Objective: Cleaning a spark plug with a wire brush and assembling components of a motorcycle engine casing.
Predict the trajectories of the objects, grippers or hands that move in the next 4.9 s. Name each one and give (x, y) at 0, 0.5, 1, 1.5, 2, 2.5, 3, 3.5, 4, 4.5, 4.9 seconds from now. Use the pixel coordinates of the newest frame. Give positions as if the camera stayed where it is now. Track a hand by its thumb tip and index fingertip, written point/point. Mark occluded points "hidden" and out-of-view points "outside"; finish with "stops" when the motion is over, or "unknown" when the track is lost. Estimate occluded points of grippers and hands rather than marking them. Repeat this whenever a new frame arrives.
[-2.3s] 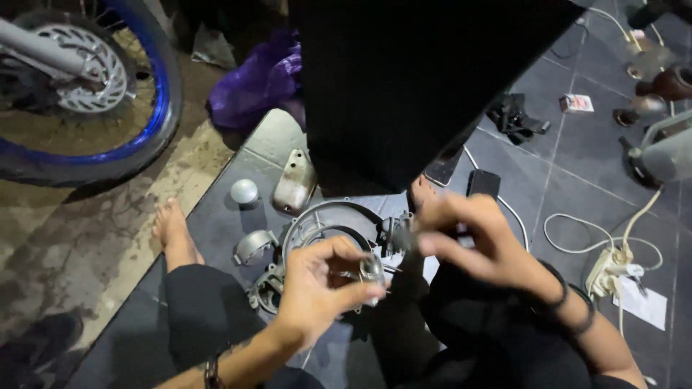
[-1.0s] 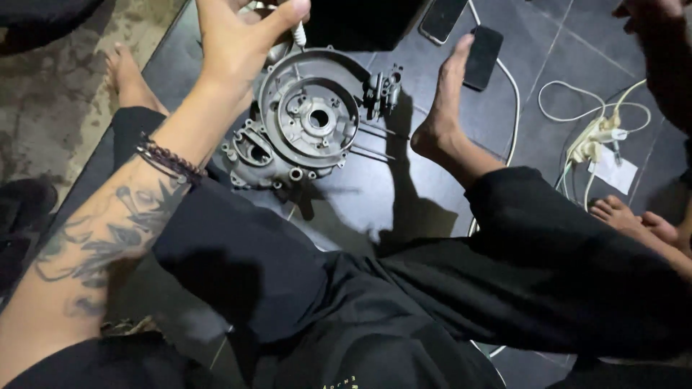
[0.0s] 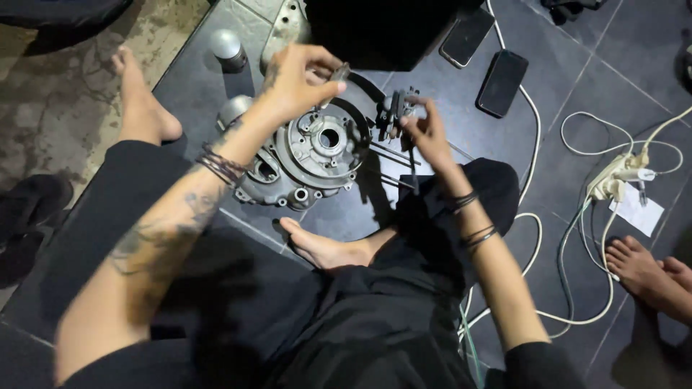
spark plug: (336, 80) (293, 137) (287, 119) (287, 126) (309, 122) (313, 122) (314, 116) stops
small wire brush: (396, 111) (374, 150) (376, 157) (390, 153) (386, 164) (383, 162) (354, 132) (349, 137) (347, 141) (346, 124) (344, 125)
left hand: (337, 87)/(340, 68) (302, 137)/(293, 131) (295, 123)/(278, 114) (289, 129)/(281, 118) (313, 127)/(309, 114) (320, 126)/(316, 114) (323, 120)/(314, 110) (321, 118)/(312, 112) stops
right hand: (400, 121)/(406, 99) (371, 162)/(377, 144) (376, 172)/(382, 154) (387, 166)/(393, 148) (382, 174)/(390, 159) (384, 175)/(388, 156) (352, 146)/(352, 132) (349, 150)/(347, 133) (349, 150)/(346, 133) (346, 138)/(345, 121) (346, 139)/(343, 123)

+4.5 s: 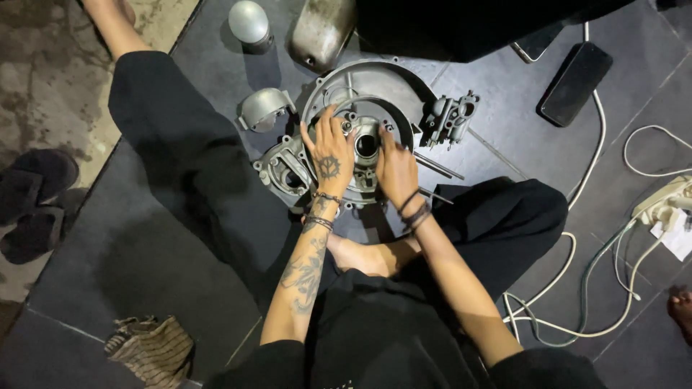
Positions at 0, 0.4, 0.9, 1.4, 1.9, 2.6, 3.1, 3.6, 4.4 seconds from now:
small wire brush: (382, 134) (380, 137) (389, 135) (386, 121) (370, 121) (384, 147) (386, 143) (382, 129) (349, 149)
left hand: (356, 127)/(344, 125) (354, 128)/(342, 125) (355, 128)/(344, 125) (355, 127)/(343, 125) (355, 126)/(343, 124) (355, 126)/(342, 123) (354, 126)/(342, 123) (356, 126)/(342, 118) (318, 115)/(305, 91)
right hand: (381, 151)/(381, 131) (382, 153)/(379, 134) (387, 155)/(386, 132) (387, 140)/(385, 119) (387, 140)/(373, 113) (394, 167)/(386, 143) (390, 165)/(387, 141) (385, 146)/(386, 125) (363, 163)/(350, 148)

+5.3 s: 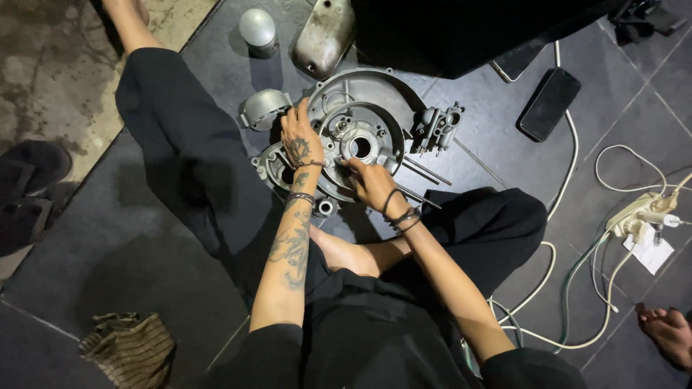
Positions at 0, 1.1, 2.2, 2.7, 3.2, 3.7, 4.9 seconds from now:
small wire brush: (347, 165) (343, 160) (356, 149) (360, 146) (374, 150) (375, 155) (367, 161)
right hand: (359, 180)/(347, 167) (357, 177)/(344, 156) (372, 160)/(358, 145) (375, 155)/(363, 138) (383, 161)/(379, 150) (383, 175)/(376, 160) (379, 179)/(373, 164)

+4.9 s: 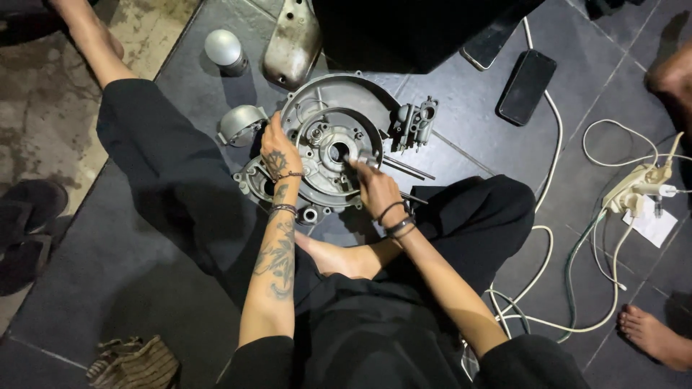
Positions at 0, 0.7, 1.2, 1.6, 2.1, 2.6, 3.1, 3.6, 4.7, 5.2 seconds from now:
small wire brush: (349, 163) (386, 150) (520, 82) (460, 81) (354, 155) (352, 171) (357, 153) (362, 141) (348, 124) (348, 131)
right hand: (363, 180)/(356, 166) (379, 162)/(391, 139) (513, 94)/(523, 87) (460, 98)/(482, 76) (359, 165)/(353, 151) (364, 180)/(356, 168) (365, 169)/(363, 150) (370, 157)/(361, 141) (354, 138)/(348, 125) (358, 145)/(352, 131)

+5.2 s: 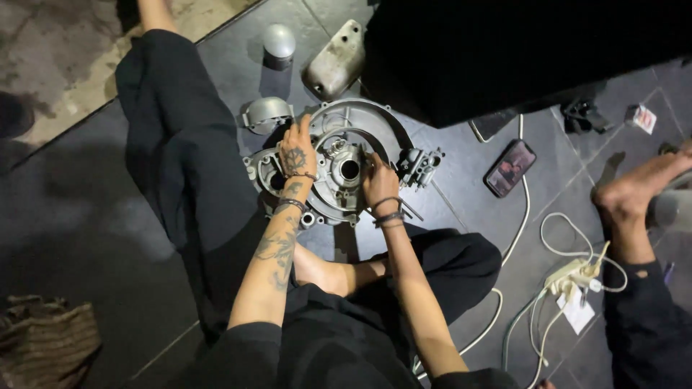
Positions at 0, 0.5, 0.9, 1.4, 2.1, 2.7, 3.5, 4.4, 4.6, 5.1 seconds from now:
small wire brush: (364, 158) (364, 153) (370, 168) (361, 153) (366, 174) (367, 177) (365, 164) (364, 172) (363, 162) (364, 161)
right hand: (370, 173)/(367, 159) (371, 166)/(369, 152) (374, 178)/(373, 166) (366, 168)/(364, 148) (365, 191)/(366, 171) (370, 194)/(369, 174) (368, 171)/(365, 160) (363, 178)/(365, 168) (364, 171)/(365, 158) (365, 172)/(365, 161)

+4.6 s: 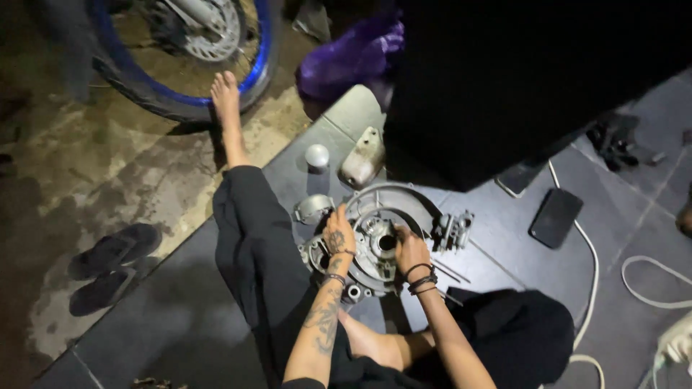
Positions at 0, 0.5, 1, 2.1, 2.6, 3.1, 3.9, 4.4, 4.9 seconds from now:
small wire brush: (397, 231) (398, 231) (397, 232) (400, 237) (398, 238) (399, 237) (398, 251) (399, 243) (399, 244)
right hand: (398, 240)/(398, 228) (400, 241)/(399, 230) (399, 241)/(398, 231) (400, 248)/(398, 236) (401, 248)/(397, 238) (400, 246)/(399, 236) (402, 264)/(402, 251) (401, 258)/(400, 246) (402, 257)/(401, 246)

